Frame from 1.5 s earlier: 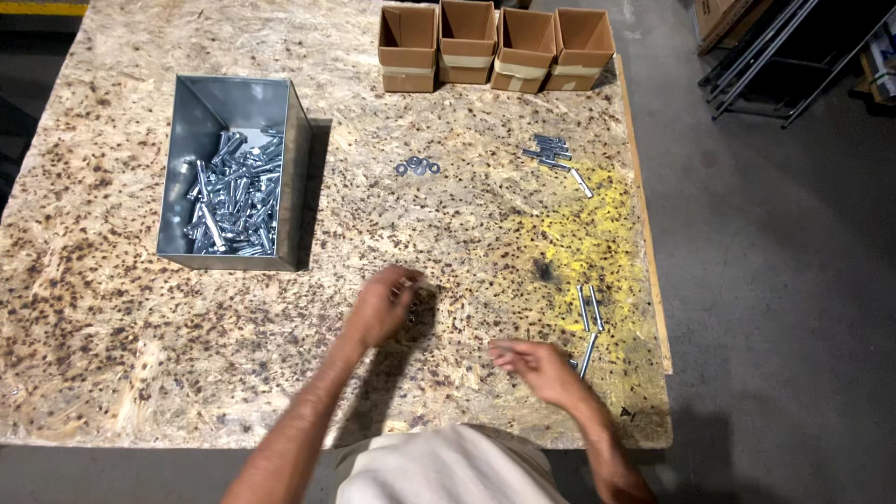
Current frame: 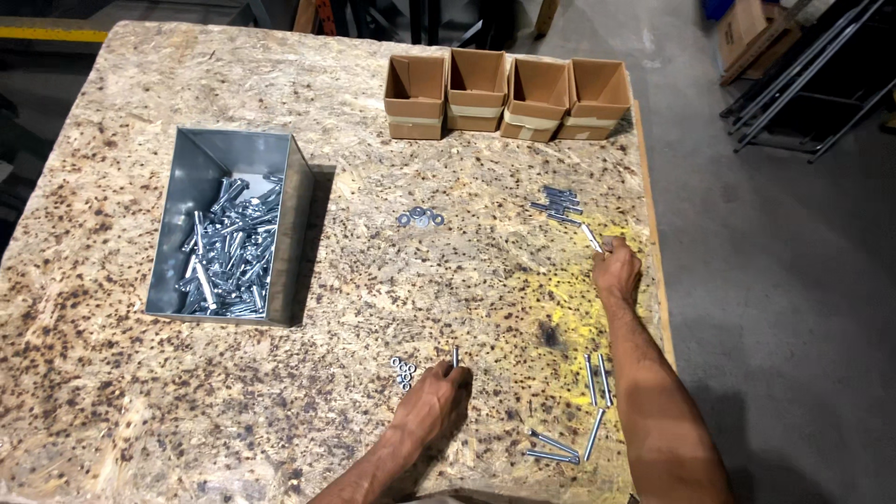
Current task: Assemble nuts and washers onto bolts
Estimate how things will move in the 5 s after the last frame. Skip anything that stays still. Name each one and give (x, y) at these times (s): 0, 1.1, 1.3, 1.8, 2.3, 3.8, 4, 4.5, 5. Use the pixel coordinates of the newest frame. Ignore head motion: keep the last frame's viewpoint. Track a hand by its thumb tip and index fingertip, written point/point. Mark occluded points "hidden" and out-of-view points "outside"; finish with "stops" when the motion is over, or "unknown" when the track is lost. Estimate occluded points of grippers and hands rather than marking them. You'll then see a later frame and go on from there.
long steel bolt: (455, 358) (471, 378) (479, 377) (482, 379) (481, 363) (480, 348) (480, 339) (498, 345) (487, 361)
short steel sleeve: (592, 239) (514, 366) (509, 369) (487, 383) (479, 369) (479, 347) (478, 342) (497, 355) (487, 373)
flat steel washer: (403, 220) (403, 220) (403, 220) (403, 220) (403, 220) hidden (477, 317) (498, 334) (484, 353)
left hand: (457, 388)/(464, 379) (454, 397)/(462, 383) (455, 398)/(464, 384) (470, 401)/(468, 370) (481, 396)/(471, 357) (436, 257)/(445, 266) (462, 317)/(478, 314) (401, 337)/(415, 318) (413, 357)/(414, 345)
right hand: (599, 251)/(603, 241) (534, 363)/(528, 338) (527, 365)/(518, 341) (499, 377)/(505, 336) (477, 391)/(482, 360) (477, 377)/(477, 356) (477, 369)/(482, 343) (497, 374)/(507, 349) (489, 389)/(494, 365)

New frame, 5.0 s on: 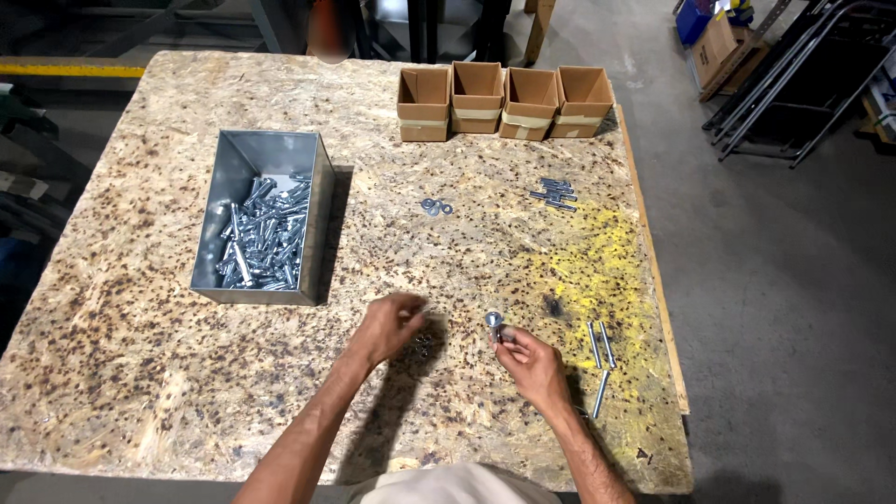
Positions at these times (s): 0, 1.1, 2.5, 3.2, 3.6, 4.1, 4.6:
long steel bolt: (496, 328) (487, 332) (483, 331) (430, 278) hidden hidden hidden
short steel sleeve: (497, 330) (488, 334) (484, 332) (428, 275) hidden hidden hidden
flat steel washer: (493, 319) (479, 324) (470, 322) hidden hidden hidden hidden
left hand: (429, 323)/(429, 315) (457, 327)/(481, 320) (467, 320)/(465, 322) (432, 297)/(438, 294) (265, 230)/(251, 231) (268, 249)/(243, 241) (243, 232)/(235, 221)
right hand: (499, 352)/(502, 331) (491, 353)/(489, 328) (496, 348)/(493, 327) (472, 340)/(471, 324) (505, 343)/(501, 327) (507, 344)/(502, 331) (515, 341)/(502, 339)

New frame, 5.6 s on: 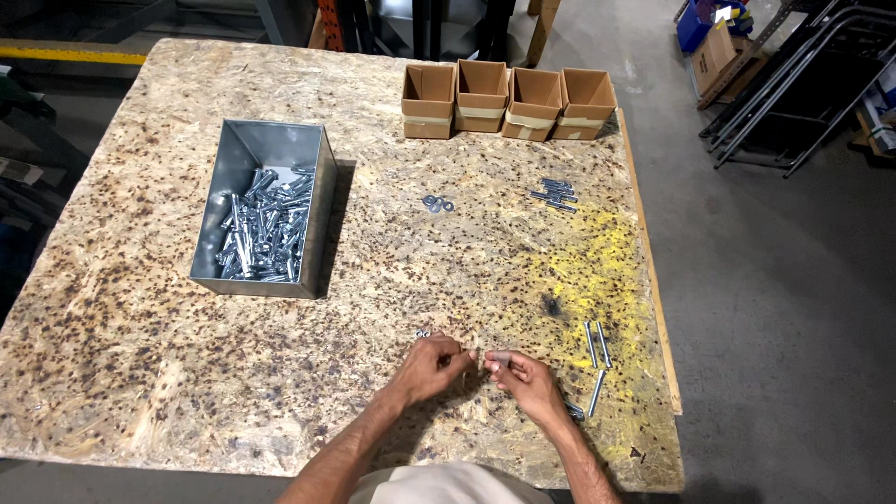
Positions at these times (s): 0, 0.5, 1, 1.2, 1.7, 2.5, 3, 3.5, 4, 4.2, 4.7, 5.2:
long steel bolt: (591, 344) (591, 344) (591, 344) (591, 344) (591, 342) (502, 311) (481, 263) (475, 276) (469, 306) (467, 319) (480, 330) (480, 322)
short steel sleeve: (561, 206) (561, 206) (561, 206) (561, 206) (561, 206) (561, 206) (567, 209) (549, 227) (511, 300) (515, 305) (491, 322) (483, 319)
left hand: (468, 352)/(453, 371) (466, 366)/(449, 386) (417, 347)/(421, 330) (418, 356)/(425, 330) (430, 347)/(442, 326) (487, 340)/(496, 329) (472, 317)/(475, 317) (456, 319)/(463, 321) (459, 327)/(463, 319) (457, 336)/(463, 328) (472, 340)/(471, 321) (484, 353)/(484, 336)
right hand: (494, 371)/(489, 357) (496, 373)/(489, 361) (582, 351)/(581, 341) (581, 350)/(580, 342) (599, 354)/(599, 341) (522, 337)/(514, 337) (564, 221)/(568, 209) (557, 235)/(553, 225) (528, 305)/(521, 295) (528, 313)/(523, 304) (499, 328)/(496, 299) (484, 342)/(489, 317)

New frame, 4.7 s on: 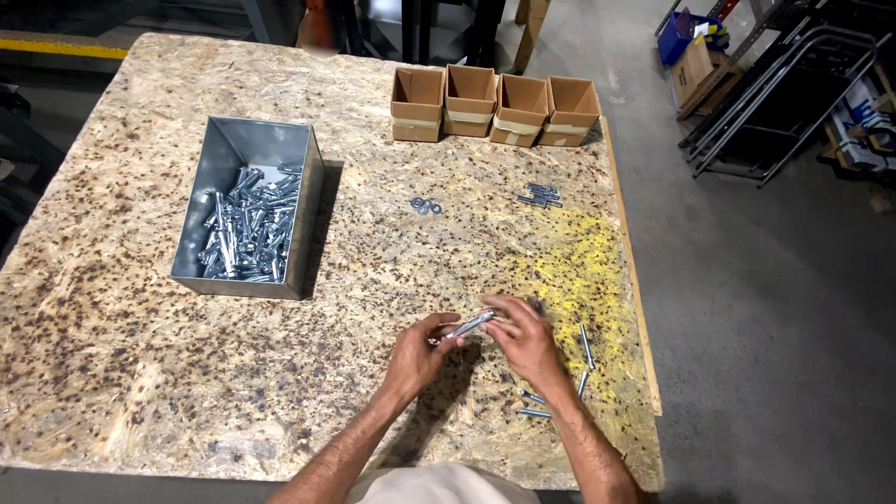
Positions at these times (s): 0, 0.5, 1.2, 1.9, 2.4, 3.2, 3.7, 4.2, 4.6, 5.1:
long steel bolt: (468, 328) (470, 321) (498, 332) (492, 318) (477, 311) (488, 344) (497, 341) (494, 336) (492, 334) (495, 324)
short steel sleeve: (477, 322) (470, 319) (498, 330) (493, 316) (478, 312) (491, 345) (498, 342) (496, 337) (493, 335) (495, 327)
flat steel washer: (417, 203) (417, 203) (417, 203) (447, 248) (479, 294) hidden hidden hidden (486, 321) (491, 315)
left hand: (458, 341)/(457, 321) (470, 353)/(470, 336) (408, 245)/(414, 240) (420, 203)/(415, 200) (471, 302)/(477, 296) (456, 295)/(453, 291) (432, 309)/(436, 304) (449, 319)/(442, 311) (477, 325)/(480, 318) (441, 309)/(445, 296)
right hand: (486, 328)/(483, 300) (470, 342)/(475, 318) (493, 351)/(496, 331) (489, 338)/(491, 321) (478, 335)/(480, 310) (492, 362)/(487, 344) (503, 360)/(497, 340) (501, 357)/(497, 334) (490, 349)/(491, 327) (499, 342)/(502, 321)

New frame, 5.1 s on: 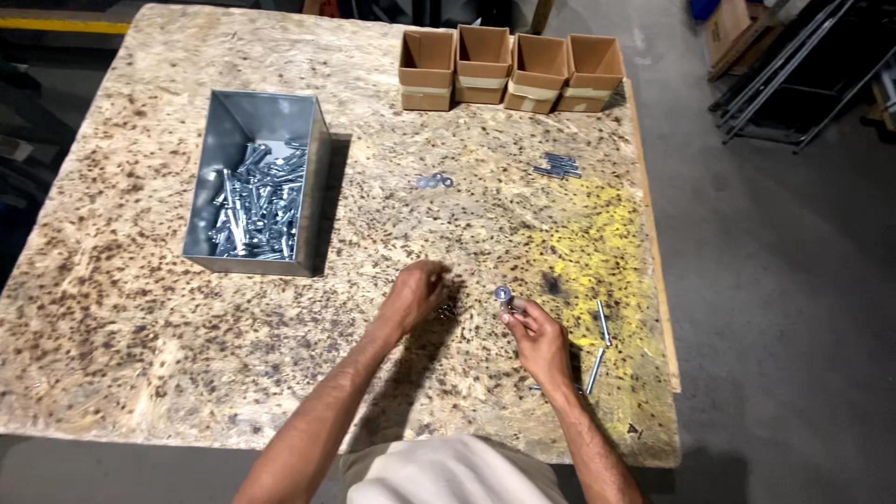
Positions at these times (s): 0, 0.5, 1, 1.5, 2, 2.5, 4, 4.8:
long steel bolt: (507, 304) (510, 309) (499, 306) (495, 311) (495, 314) (490, 310) (484, 316) (487, 304)
short steel sleeve: (507, 307) (511, 312) (501, 309) (497, 313) (497, 317) (493, 314) (485, 319) (492, 305)
flat steel washer: (503, 294) (506, 301) (495, 298) (490, 302) (490, 308) (486, 303) (480, 307) (469, 296)
small hex nut: hidden hidden (472, 289) (481, 302) (484, 306) (485, 301) (477, 304) (464, 295)
left hand: (451, 288)/(455, 275) (434, 318)/(436, 309) (473, 297)/(474, 277) (483, 308)/(485, 294) (484, 308)/(489, 301) (470, 301)/(487, 293) (469, 309)/(466, 306) (469, 308)/(473, 282)
right hand: (511, 322)/(514, 300) (514, 328)/(517, 308) (505, 323)/(505, 304) (500, 326)/(500, 306) (496, 329)/(497, 311) (498, 329)/(499, 310) (491, 336)/(488, 313) (500, 322)/(496, 302)

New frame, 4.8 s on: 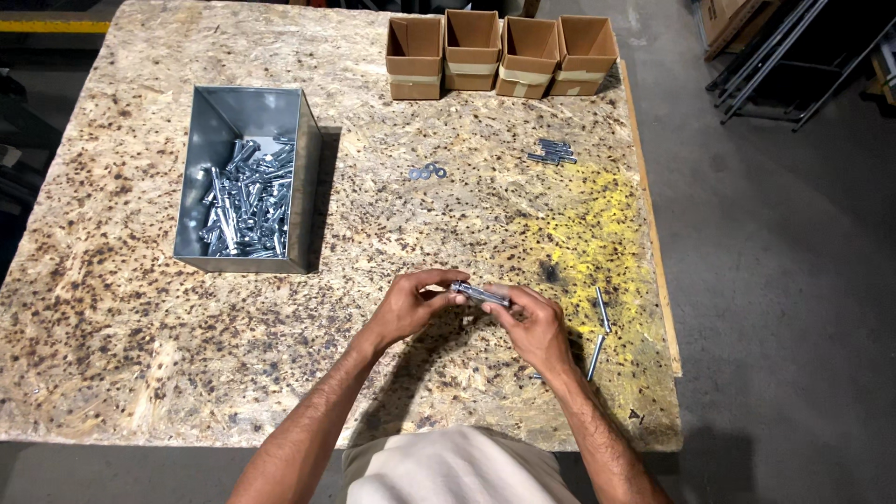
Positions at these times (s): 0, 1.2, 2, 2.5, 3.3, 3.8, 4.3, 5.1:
short steel sleeve: (542, 158) (542, 158) (542, 158) (542, 158) (542, 158) (543, 152) (534, 197) (459, 308)
left hand: (462, 299)/(466, 273) (465, 310)/(468, 294) (280, 238)/(273, 236) (322, 244)/(323, 224) (462, 306)/(467, 298) (459, 293)/(468, 292) (459, 294)/(464, 294) (452, 305)/(450, 295)
right hand: (494, 312)/(489, 292) (502, 307)/(509, 288) (505, 306)/(500, 289) (488, 330)/(483, 316) (524, 238)/(525, 228) (547, 192)/(527, 167) (535, 206)/(537, 196) (466, 331)/(472, 304)

